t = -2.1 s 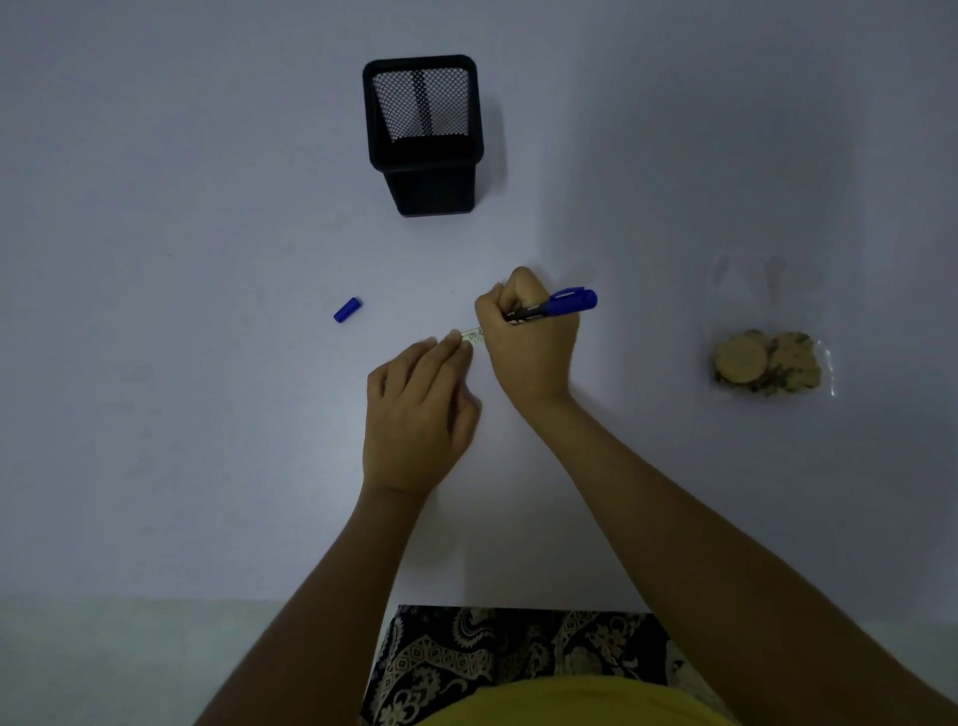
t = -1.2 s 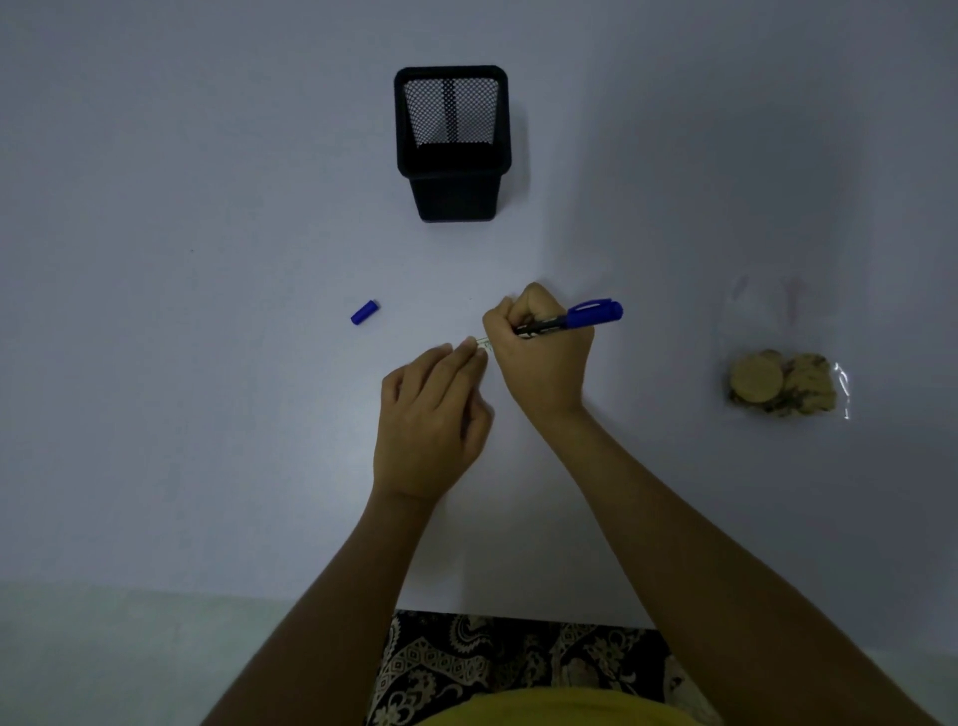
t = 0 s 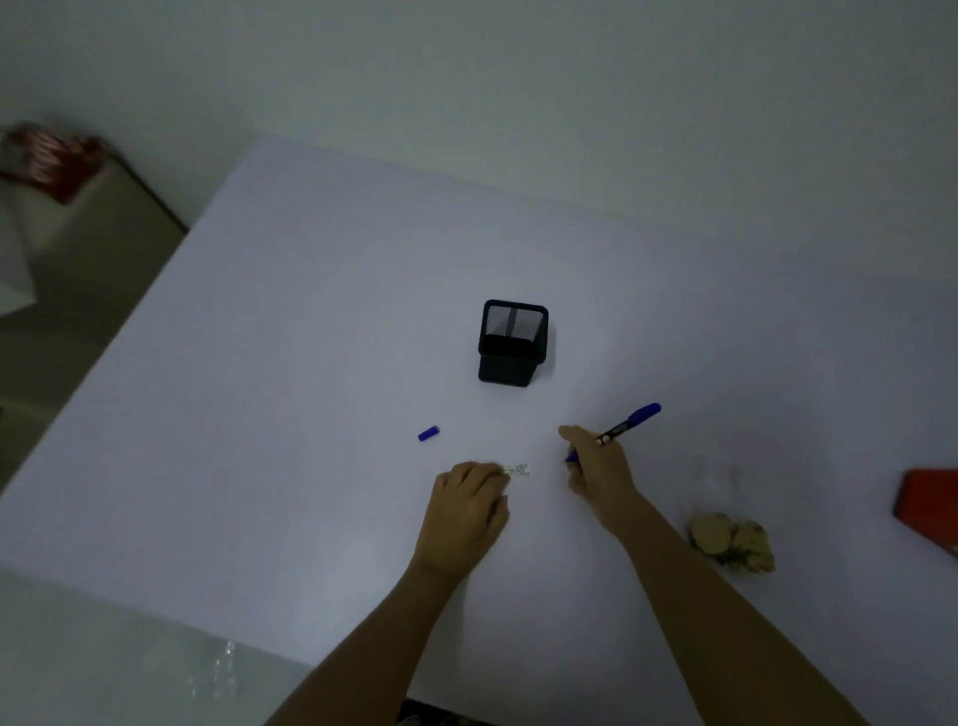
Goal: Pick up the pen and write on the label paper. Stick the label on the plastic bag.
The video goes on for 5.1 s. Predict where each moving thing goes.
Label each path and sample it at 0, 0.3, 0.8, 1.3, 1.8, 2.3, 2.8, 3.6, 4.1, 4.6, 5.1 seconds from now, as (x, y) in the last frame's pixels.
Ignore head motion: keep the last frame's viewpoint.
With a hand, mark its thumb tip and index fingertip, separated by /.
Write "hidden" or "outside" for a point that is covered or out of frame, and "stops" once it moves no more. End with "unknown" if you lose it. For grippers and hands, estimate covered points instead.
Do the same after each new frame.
blue marker pen: (614, 433) (632, 462) (565, 427) (541, 340) (532, 305) (532, 289) (539, 258) (521, 349) (520, 337) stops
small blue pen cap: (428, 434) (428, 434) (428, 433) (420, 354) (402, 323) (428, 306) (458, 270) hidden hidden hidden hidden
left hand: (503, 500)/(507, 480) (501, 480)/(503, 476) (433, 437)/(428, 428) (412, 362)/(420, 348) (394, 331)/(405, 314) (407, 308)/(422, 288) (444, 273)/(452, 243) (470, 373)/(451, 345) (517, 479)/(503, 451) (505, 468)/(500, 462) (505, 455)/(510, 458)
right hand: (560, 431)/(577, 451) (575, 450)/(587, 479) (514, 424)/(502, 429) (476, 335)/(471, 333) (454, 308)/(448, 309) (460, 289)/(443, 294) (563, 239)/(551, 242) (550, 322)/(567, 320) (521, 470)/(542, 467) (520, 471)/(541, 464) (526, 458)/(521, 451)

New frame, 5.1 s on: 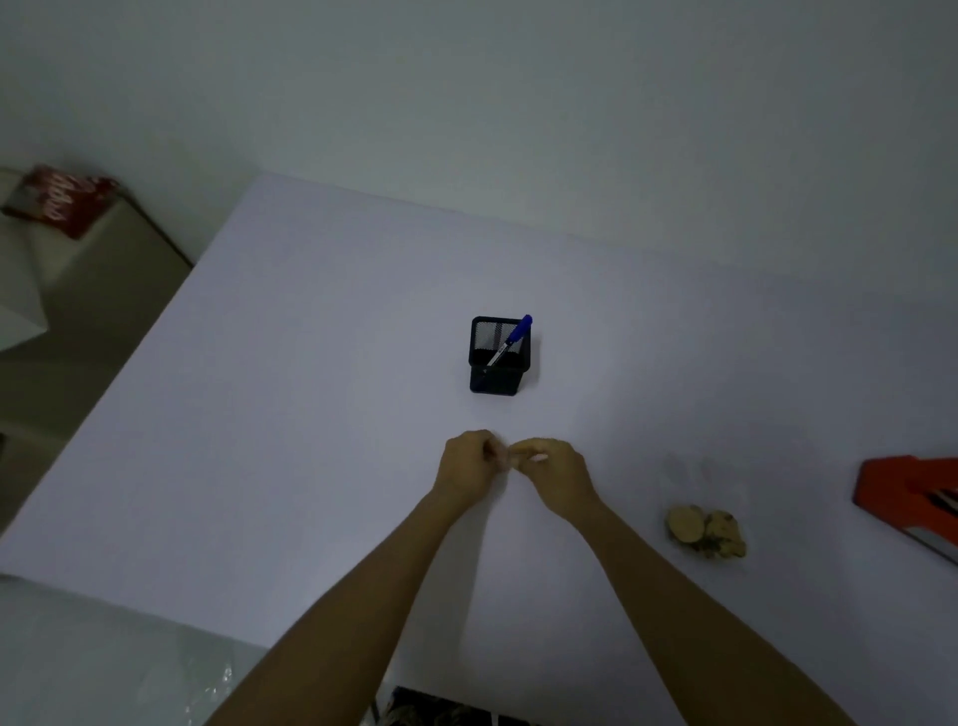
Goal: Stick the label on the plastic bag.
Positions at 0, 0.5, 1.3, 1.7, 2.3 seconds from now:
small white label with handwriting: (504, 457) (539, 332) (704, 370) (746, 391) (572, 367)
left hand: (494, 459)/(499, 462) (528, 339)/(530, 320) (630, 352)/(630, 326) (662, 370)/(662, 342) (532, 336)/(528, 341)
right hand: (514, 461)/(509, 455) (537, 333)/(530, 332) (643, 338)/(614, 350) (678, 348)/(650, 360) (577, 355)/(562, 363)

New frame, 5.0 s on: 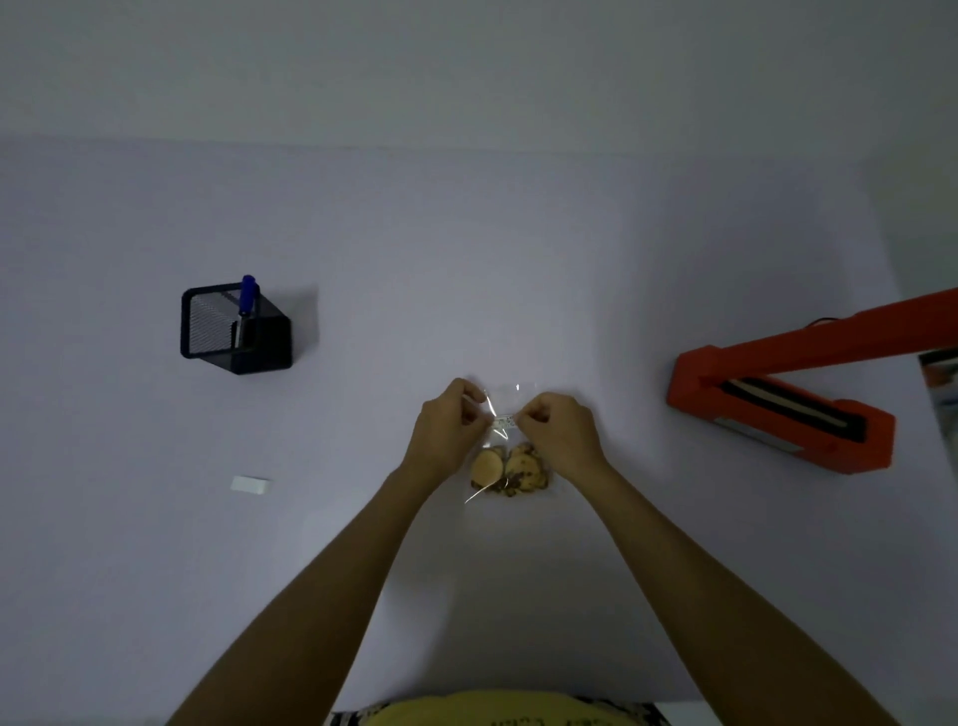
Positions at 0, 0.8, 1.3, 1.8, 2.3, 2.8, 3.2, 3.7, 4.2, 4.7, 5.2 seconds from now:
small white label with handwriting: (503, 424) (504, 421) (506, 422) (500, 424) (503, 426) (505, 426) (507, 425) (502, 423) (484, 395) (446, 283) (457, 282)
clear plastic bag of dried slices: (507, 452) (507, 452) (507, 452) (507, 452) (507, 452) (507, 452) (507, 452) (505, 454) (487, 423) (450, 309) (458, 308)
left hand: (488, 415)/(481, 402) (486, 418)/(491, 419) (491, 417)/(484, 416) (490, 419)/(477, 408) (481, 425)/(476, 411) (488, 427)/(475, 411) (489, 429)/(475, 411) (467, 449)/(443, 420) (475, 464)/(461, 423) (434, 344)/(416, 315) (468, 367)/(454, 322)
right hand: (520, 416)/(524, 424) (516, 421)/(525, 427) (518, 422)/(530, 422) (506, 423)/(529, 418) (517, 423)/(532, 415) (525, 425)/(535, 414) (531, 422)/(540, 412) (519, 471)/(542, 402) (502, 462)/(529, 403) (466, 340)/(484, 286) (526, 397)/(548, 333)

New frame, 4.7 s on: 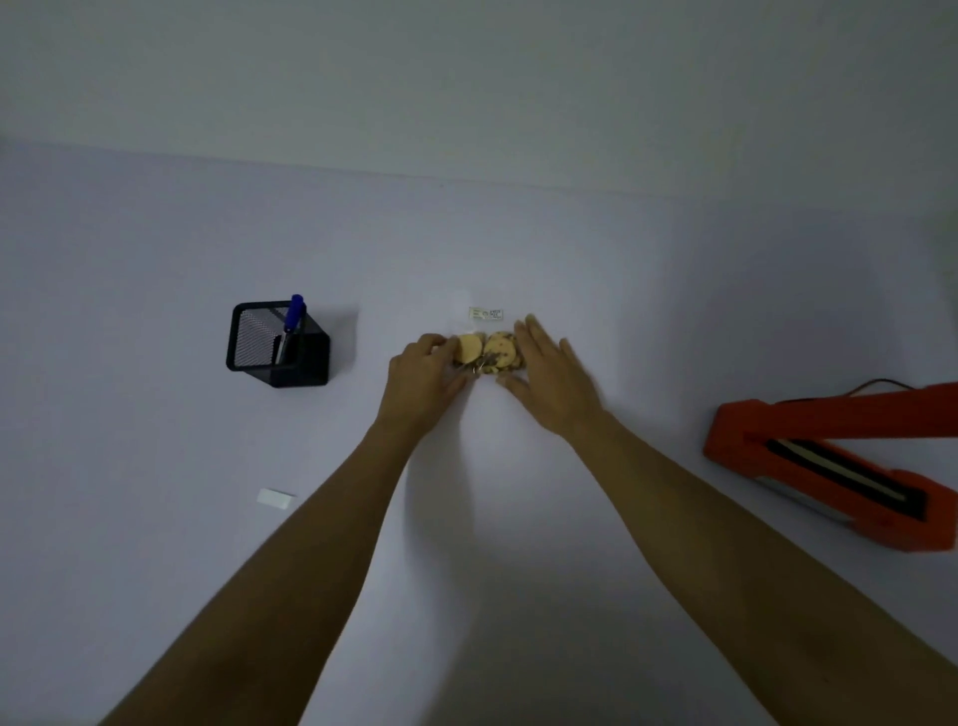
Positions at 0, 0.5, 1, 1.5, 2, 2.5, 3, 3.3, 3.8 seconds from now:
red heat sealer: (841, 467) (841, 467) (841, 467) (848, 471) (845, 468) (802, 397) (727, 294) (722, 283) (735, 284)
left hand: (468, 374)/(453, 343) (501, 401)/(491, 354) (760, 505)/(756, 422) (798, 508)/(806, 422) (781, 502)/(833, 429) (740, 438)/(783, 370) (667, 338)/(695, 265) (668, 326)/(693, 256) (672, 330)/(692, 261)
right hand: (500, 372)/(523, 319) (559, 438)/(587, 375) (901, 578)/outside (917, 568)/outside (923, 554)/outside (898, 445)/(918, 397) (825, 328)/(827, 282) (819, 317)/(824, 271) (811, 345)/(845, 288)

